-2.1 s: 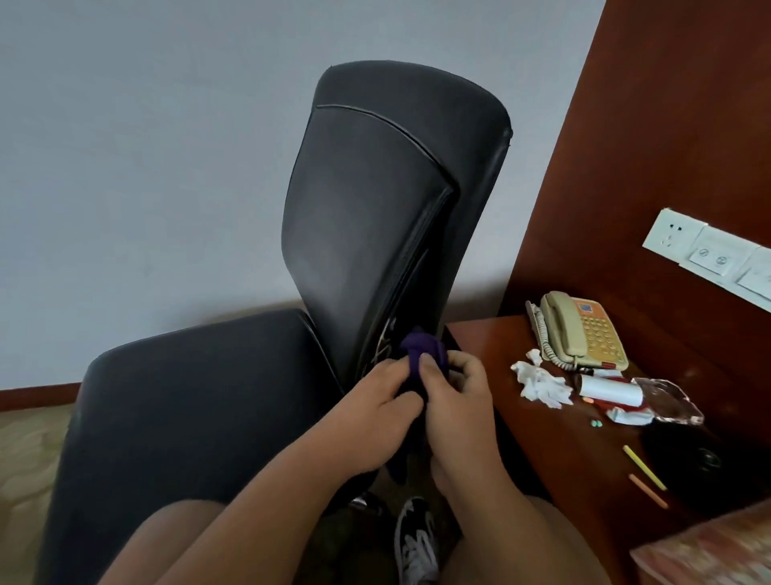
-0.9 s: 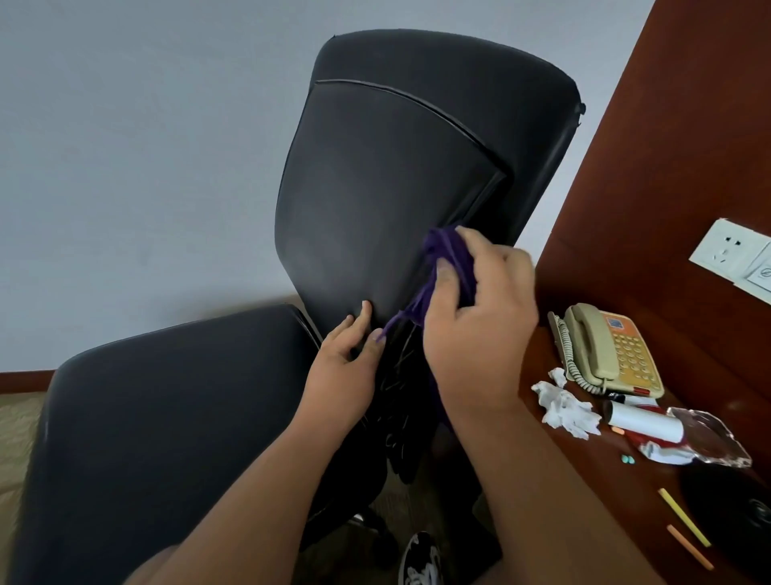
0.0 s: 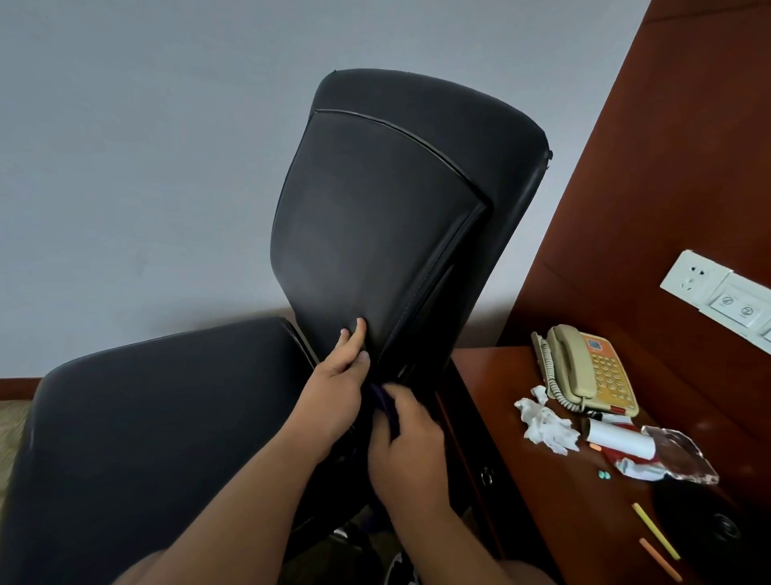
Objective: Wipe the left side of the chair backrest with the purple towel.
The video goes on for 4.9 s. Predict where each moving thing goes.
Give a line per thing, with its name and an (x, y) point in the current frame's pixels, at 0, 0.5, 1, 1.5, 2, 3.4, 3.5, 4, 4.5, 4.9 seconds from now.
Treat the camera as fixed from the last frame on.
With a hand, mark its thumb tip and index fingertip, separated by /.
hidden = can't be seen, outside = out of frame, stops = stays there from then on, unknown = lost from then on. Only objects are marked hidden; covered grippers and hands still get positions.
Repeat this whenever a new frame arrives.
purple towel: (385, 408) (393, 345) (400, 368) (406, 349) (434, 283) (500, 313) (498, 361) (442, 338) (454, 337) (409, 379)
left hand: (368, 350)/(367, 313) (370, 353)/(381, 325) (367, 350)/(363, 311) (366, 349)/(362, 310) (367, 349)/(363, 308) (371, 352)/(365, 311) stops
right hand: (378, 406)/(379, 379) (431, 286)/(439, 270) (429, 295)/(438, 276) (419, 323)/(428, 313) (434, 278)/(447, 251) (478, 188)/(475, 181) (478, 212)/(482, 197) (471, 256)/(474, 228) (472, 284)/(470, 253) (411, 381)/(413, 351)

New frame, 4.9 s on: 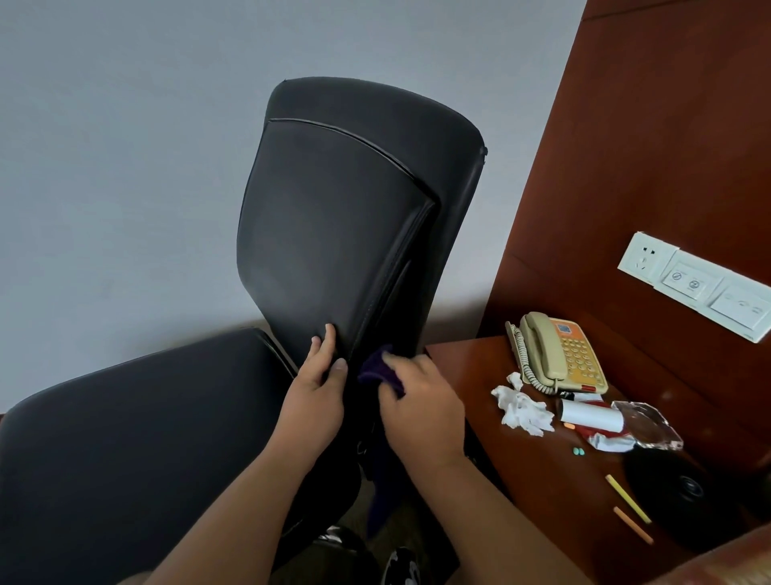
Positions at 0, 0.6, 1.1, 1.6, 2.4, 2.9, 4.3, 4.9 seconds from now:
purple towel: (378, 376) (372, 383) (426, 331) (407, 346) (424, 317) (406, 332) (384, 387) (378, 365)
right hand: (380, 377)/(381, 349) (387, 344)/(399, 312) (451, 278)/(474, 241) (423, 307)/(435, 295) (400, 307)/(425, 317) (411, 313)/(434, 280) (378, 389)/(384, 363) (378, 360)/(378, 342)

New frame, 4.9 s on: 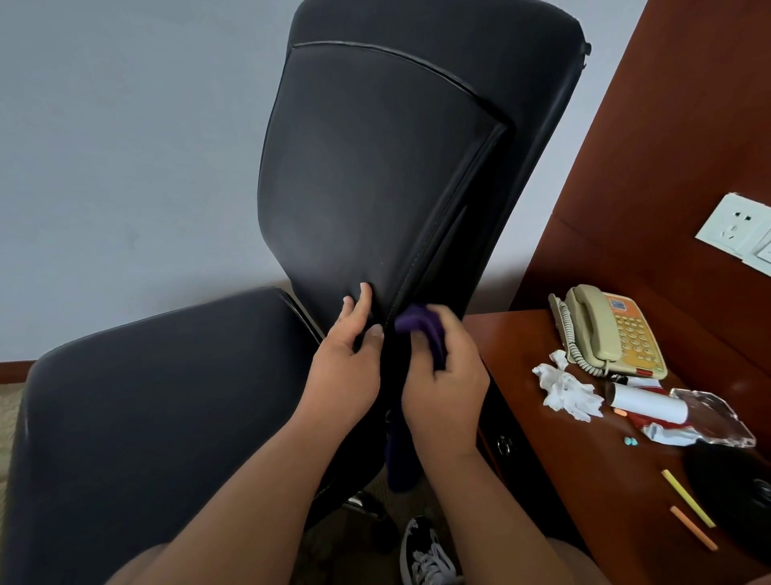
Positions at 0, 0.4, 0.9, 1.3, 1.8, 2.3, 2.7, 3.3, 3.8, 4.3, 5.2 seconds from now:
purple towel: (417, 335) (397, 379) (411, 289) (400, 351) (432, 301) (425, 329) (441, 276) (438, 285) (428, 301) (458, 249) (413, 385)
right hand: (417, 330)/(418, 309) (395, 382)/(392, 345) (426, 257)/(444, 237) (400, 345)/(404, 316) (430, 310)/(445, 282) (428, 308)/(436, 292) (447, 289)/(461, 256) (444, 268)/(459, 244) (445, 277)/(456, 244) (465, 244)/(457, 218) (410, 388)/(410, 357)

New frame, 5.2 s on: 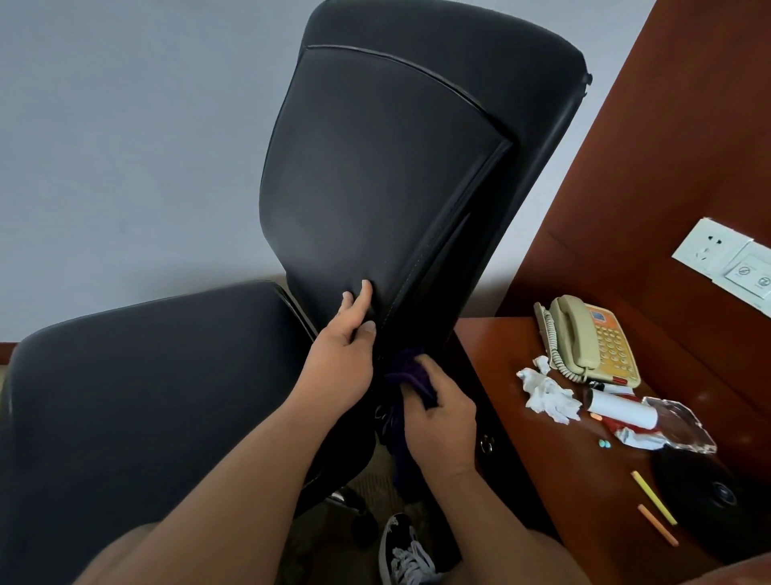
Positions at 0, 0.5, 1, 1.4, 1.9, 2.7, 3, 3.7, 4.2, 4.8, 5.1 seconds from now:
purple towel: (407, 380) (407, 343) (400, 386) (383, 369) (382, 358) (388, 325) (381, 376) (397, 328) (433, 357) (414, 348) (404, 371)
left hand: (369, 320)/(366, 272) (368, 323)/(368, 277) (367, 326)/(364, 278) (367, 321)/(366, 277) (365, 320)/(365, 278) (357, 317)/(367, 279) (360, 316)/(368, 278) (360, 316)/(369, 281) (365, 317)/(355, 282) (371, 317)/(347, 299) (377, 318)/(348, 302)
right hand: (404, 383)/(406, 353) (435, 317)/(438, 290) (409, 371)/(405, 353) (395, 366)/(394, 339) (404, 312)/(406, 294) (407, 298)/(407, 289) (372, 376)/(370, 359) (397, 315)/(404, 300) (434, 329)/(438, 308) (410, 356)/(423, 327) (415, 331)/(419, 317)

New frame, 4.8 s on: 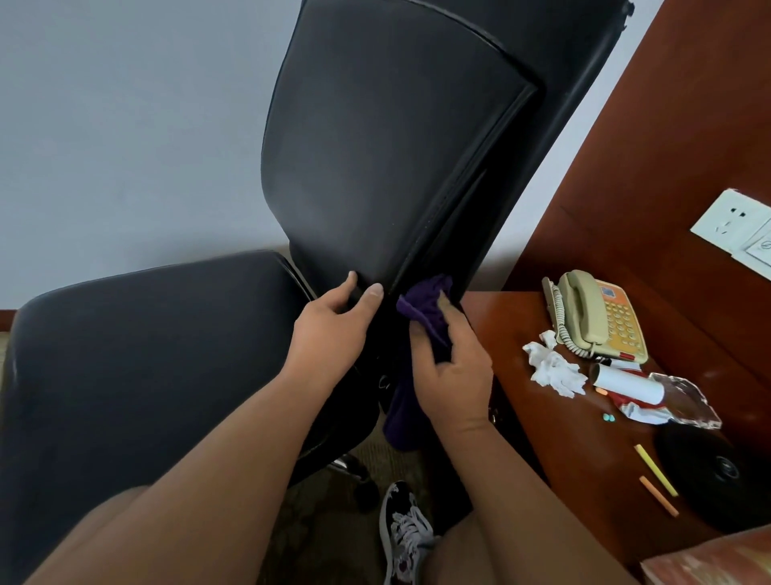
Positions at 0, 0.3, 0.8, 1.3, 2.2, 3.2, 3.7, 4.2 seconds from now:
purple towel: (422, 316) (412, 338) (408, 355) (409, 339) (406, 348) (391, 336) (374, 358) (365, 376)
right hand: (418, 325)/(432, 295) (425, 297)/(428, 283) (398, 359)/(400, 337) (393, 341)/(430, 305) (396, 342)/(403, 322) (380, 337)/(393, 313) (366, 357)/(392, 347) (356, 381)/(371, 356)

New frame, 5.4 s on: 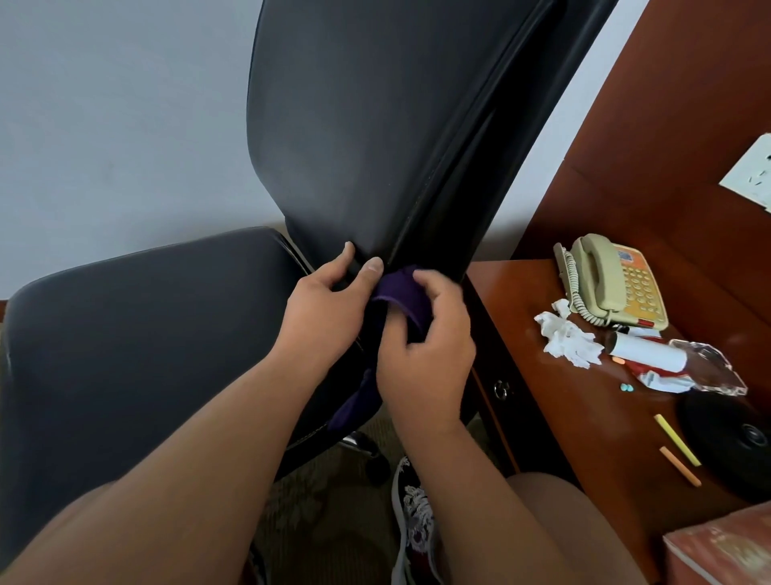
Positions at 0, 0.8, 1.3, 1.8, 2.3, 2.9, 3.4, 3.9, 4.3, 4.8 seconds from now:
purple towel: (398, 302) (385, 366) (394, 355) (410, 344) (411, 339) (406, 312) (386, 380) (377, 361) (374, 356) (377, 362)
left hand: (378, 257)/(349, 237) (378, 258)/(348, 237) (377, 260)/(348, 238) (383, 258)/(351, 235) (386, 253)/(351, 227) (387, 264)/(354, 237) (377, 280)/(353, 240) (371, 281)/(353, 276) (327, 378)/(325, 335) (324, 389)/(330, 347)
right hand: (392, 307)/(414, 274) (392, 368)/(407, 346) (405, 354)/(421, 330) (422, 331)/(443, 310) (426, 316)/(436, 313) (416, 318)/(419, 296) (399, 388)/(387, 367) (373, 375)/(389, 345) (368, 377)/(387, 342) (378, 374)/(388, 348)

